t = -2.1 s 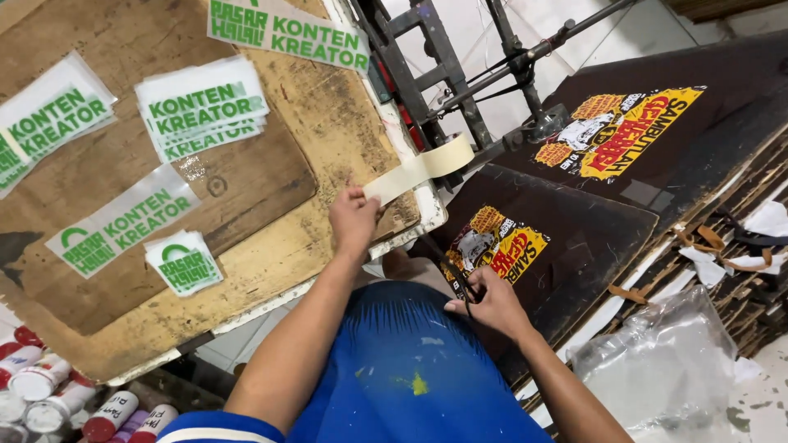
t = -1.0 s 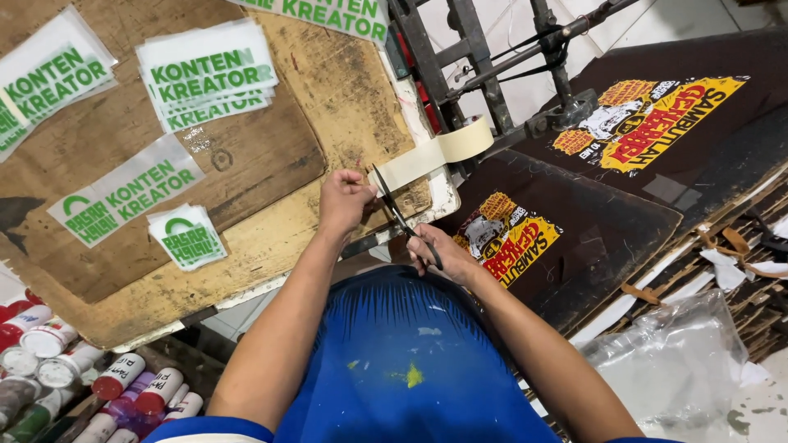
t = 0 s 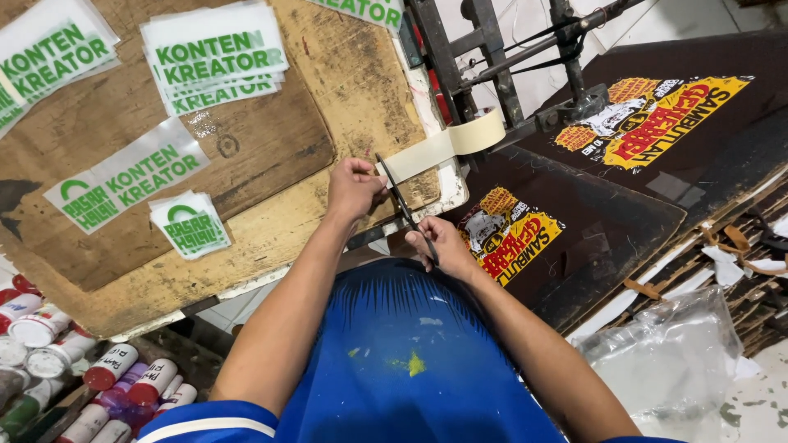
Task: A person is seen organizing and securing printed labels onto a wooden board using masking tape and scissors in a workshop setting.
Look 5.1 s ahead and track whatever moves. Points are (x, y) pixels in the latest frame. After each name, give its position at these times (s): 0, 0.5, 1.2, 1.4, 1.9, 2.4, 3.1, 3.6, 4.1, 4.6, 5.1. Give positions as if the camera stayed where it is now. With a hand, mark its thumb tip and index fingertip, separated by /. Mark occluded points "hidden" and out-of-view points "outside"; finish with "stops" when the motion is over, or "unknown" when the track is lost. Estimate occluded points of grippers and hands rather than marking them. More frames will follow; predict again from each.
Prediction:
black scissors: (405, 213) (391, 219) (313, 162) stops
small masking tape piece: hidden (319, 208) (173, 243) (128, 254) (130, 206) (80, 195) (67, 196) (67, 195) (62, 197) (73, 204) (80, 202)
left hand: (385, 180)/(369, 168) (318, 216)/(304, 196) (118, 284)/(102, 241) (94, 287)/(78, 243) (60, 240)/(51, 226) (93, 239)/(62, 221) (101, 245)/(69, 223) stops
right hand: (408, 233)/(421, 240) (374, 255)/(401, 241) (158, 252)/(152, 233) (133, 254)/(132, 243) (119, 203)/(118, 198) (56, 184)/(70, 189) (44, 185)/(53, 189) (44, 184)/(53, 188) (42, 187)/(49, 191) (55, 191)/(60, 198) (62, 190)/(67, 195)

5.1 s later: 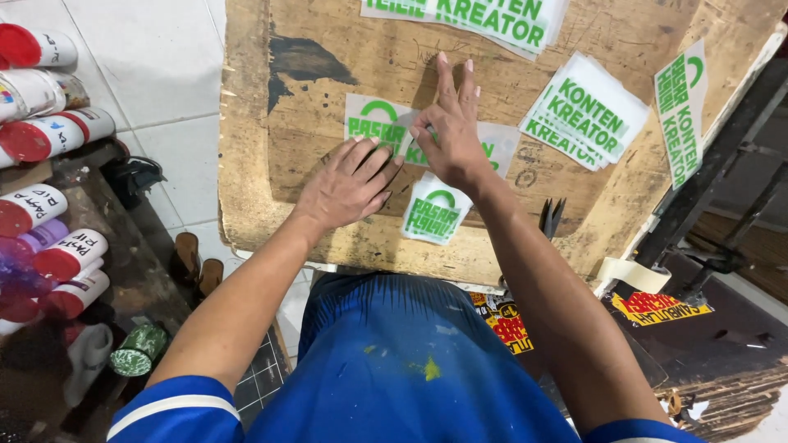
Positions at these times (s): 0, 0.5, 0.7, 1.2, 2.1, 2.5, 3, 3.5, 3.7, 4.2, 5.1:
long green logo-and-text label: (430, 135) (429, 136) (429, 136) (430, 135) (430, 136) (430, 136) (426, 140) (427, 140) (428, 141) outside outside
small masking tape piece: (405, 144) (403, 142) (404, 141) (405, 136) (403, 138) (404, 136) (405, 146) (405, 146) (407, 146) outside outside
left hand: (383, 192)/(398, 159) (382, 193)/(397, 159) (383, 193)/(397, 158) (386, 193)/(396, 156) (386, 190)/(396, 159) (388, 193)/(392, 162) (348, 170)/(331, 136) (328, 148)/(295, 107) (324, 147)/(292, 107) (328, 144)/(296, 107) (361, 183)/(351, 155)
right hand: (414, 128)/(419, 139) (402, 142)/(413, 136) (400, 141)/(413, 131) (391, 139)/(423, 106) (409, 115)/(437, 98) (393, 152)/(430, 94) (445, 172)/(475, 115) (449, 171)/(471, 120) (457, 160)/(471, 122) (480, 31)/outside (591, 139)/(618, 108)

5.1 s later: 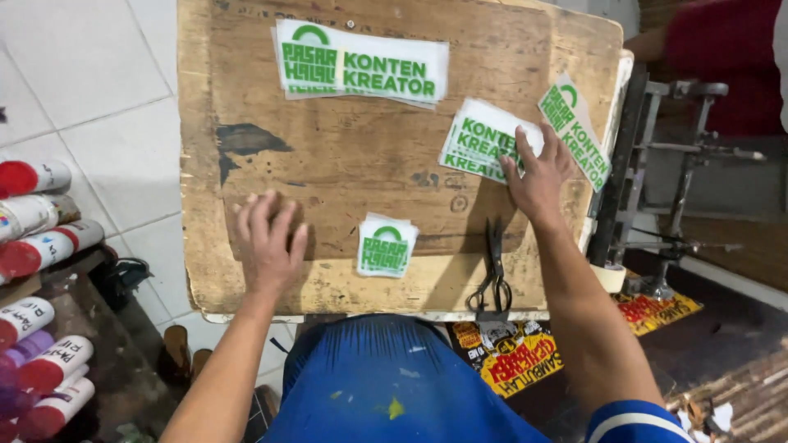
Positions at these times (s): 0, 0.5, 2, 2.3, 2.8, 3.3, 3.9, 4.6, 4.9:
small green Pasar Halal logo label: (385, 247) (390, 246) (306, 174) stops
green Konten Kreator text label: (492, 139) (495, 136) (394, 174) stops
left hand: (305, 226)/(294, 203) (389, 261)/(388, 239) (328, 222)/(321, 190) (331, 232)/(328, 194) stops
right hand: (502, 159)/(515, 131) (507, 152)/(512, 137) (393, 216)/(394, 183) (390, 221)/(393, 185) (388, 225)/(392, 187) stops

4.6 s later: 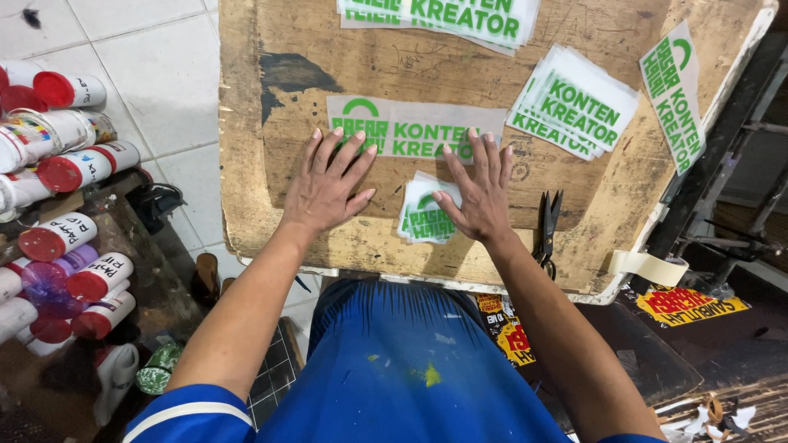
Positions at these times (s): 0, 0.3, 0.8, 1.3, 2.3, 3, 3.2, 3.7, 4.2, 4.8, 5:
black scissors: (547, 237) (547, 237) (547, 237) (547, 237) (547, 237) (538, 233) (582, 329) (614, 345) (611, 329) (605, 308) (605, 308)
masking tape roll: (665, 271) (665, 271) (665, 271) (665, 271) (665, 271) (665, 271) (665, 271) (644, 260) (653, 263) (658, 266) (660, 266)
left hand: (374, 188)/(377, 148) (374, 187)/(376, 147) (374, 189)/(376, 147) (375, 188)/(376, 149) (530, 277)/(533, 264) (645, 283)/(649, 261) (665, 302)/(654, 254) (607, 266)/(605, 263) (614, 271)/(608, 264) stops

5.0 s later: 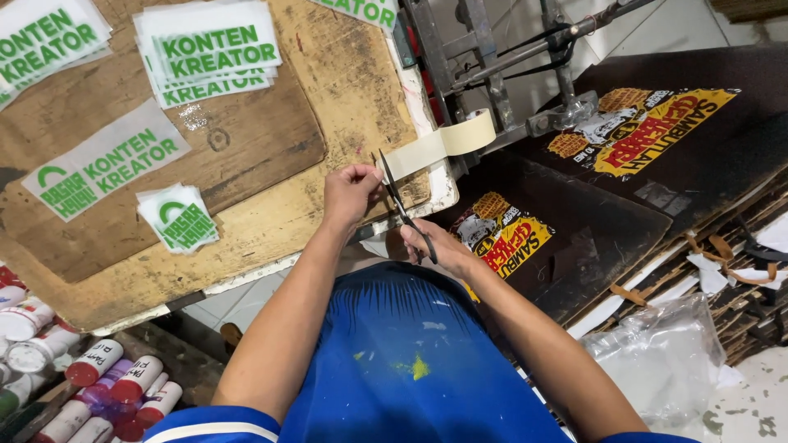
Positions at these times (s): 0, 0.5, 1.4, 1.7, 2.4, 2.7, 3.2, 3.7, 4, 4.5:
black scissors: (404, 215) (403, 214) (403, 214) (402, 218) (294, 165) stops
green Konten Kreator text label: (134, 146) (134, 146) (134, 146) (134, 146) (134, 146) (134, 146) (134, 146) (124, 148) (108, 151) (122, 149)
small masking tape piece: hidden hidden hidden (361, 182) (145, 250) (89, 250) (87, 182) hidden hidden hidden
left hand: (379, 170)/(377, 171) (380, 173)/(378, 172) (380, 173)/(377, 172) (360, 183)/(359, 182) (134, 258)/(149, 245) (76, 262)/(93, 253) (45, 225)/(39, 213) (59, 222)/(36, 200) (62, 223)/(37, 198) (68, 224)/(45, 198)
right hand: (401, 225)/(408, 246) (402, 223)/(406, 245) (400, 225)/(414, 246) (390, 238)/(412, 244) (171, 234)/(167, 222) (97, 244)/(89, 240) (92, 174)/(84, 173) (66, 209)/(79, 201) (40, 215)/(67, 204) (62, 211)/(82, 199)

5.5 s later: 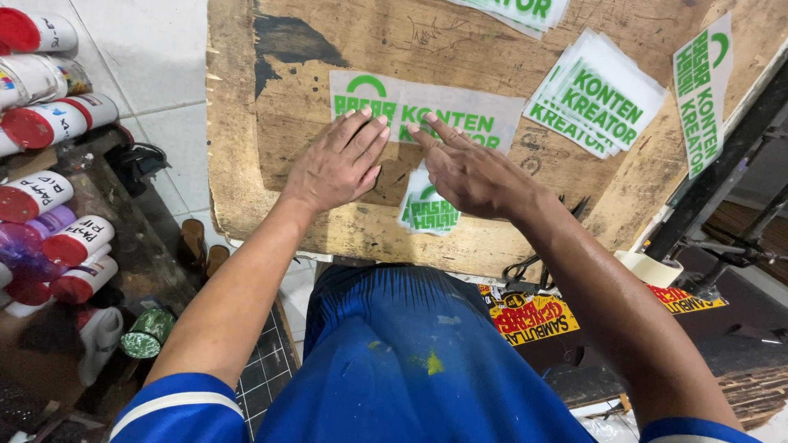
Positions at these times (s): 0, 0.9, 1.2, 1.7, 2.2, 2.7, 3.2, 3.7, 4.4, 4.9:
right hand: (434, 175)/(434, 165) (436, 175)/(438, 167) (437, 174)/(441, 170) (433, 176)/(430, 163) (418, 159)/(429, 147) (419, 154)/(428, 147) (419, 150)/(429, 144) (416, 99)/(421, 114) (404, 97)/(407, 110) (398, 112)/(407, 108)

